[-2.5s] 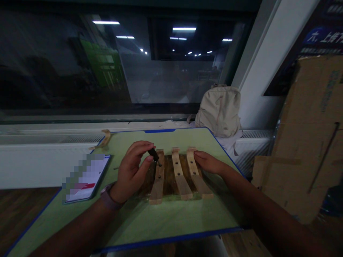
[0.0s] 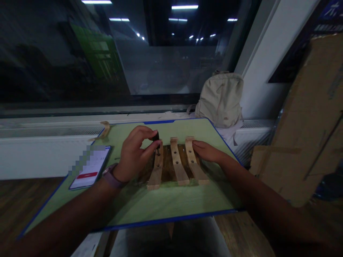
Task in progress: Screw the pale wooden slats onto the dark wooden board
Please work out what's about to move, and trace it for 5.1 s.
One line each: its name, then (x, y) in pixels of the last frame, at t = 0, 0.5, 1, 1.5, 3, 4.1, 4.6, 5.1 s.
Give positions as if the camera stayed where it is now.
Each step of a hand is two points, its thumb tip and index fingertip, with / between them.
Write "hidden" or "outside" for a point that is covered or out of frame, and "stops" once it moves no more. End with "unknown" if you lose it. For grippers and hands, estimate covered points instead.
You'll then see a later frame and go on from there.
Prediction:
left hand: (159, 142)/(157, 135) (156, 135)/(156, 130) (154, 134)/(153, 128) (154, 135)/(156, 131) (156, 137)/(158, 131) (157, 137)/(158, 132) (158, 138)/(158, 135) (160, 139)/(161, 137)

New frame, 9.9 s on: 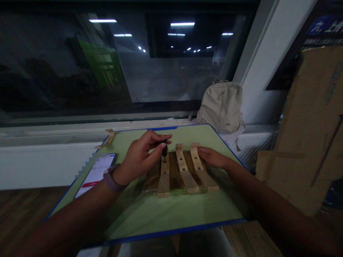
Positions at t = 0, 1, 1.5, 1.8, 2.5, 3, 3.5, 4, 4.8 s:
left hand: (165, 146)/(164, 142) (164, 144)/(169, 140) (163, 145)/(168, 137) (166, 146)/(164, 144) (167, 145)/(168, 141) stops

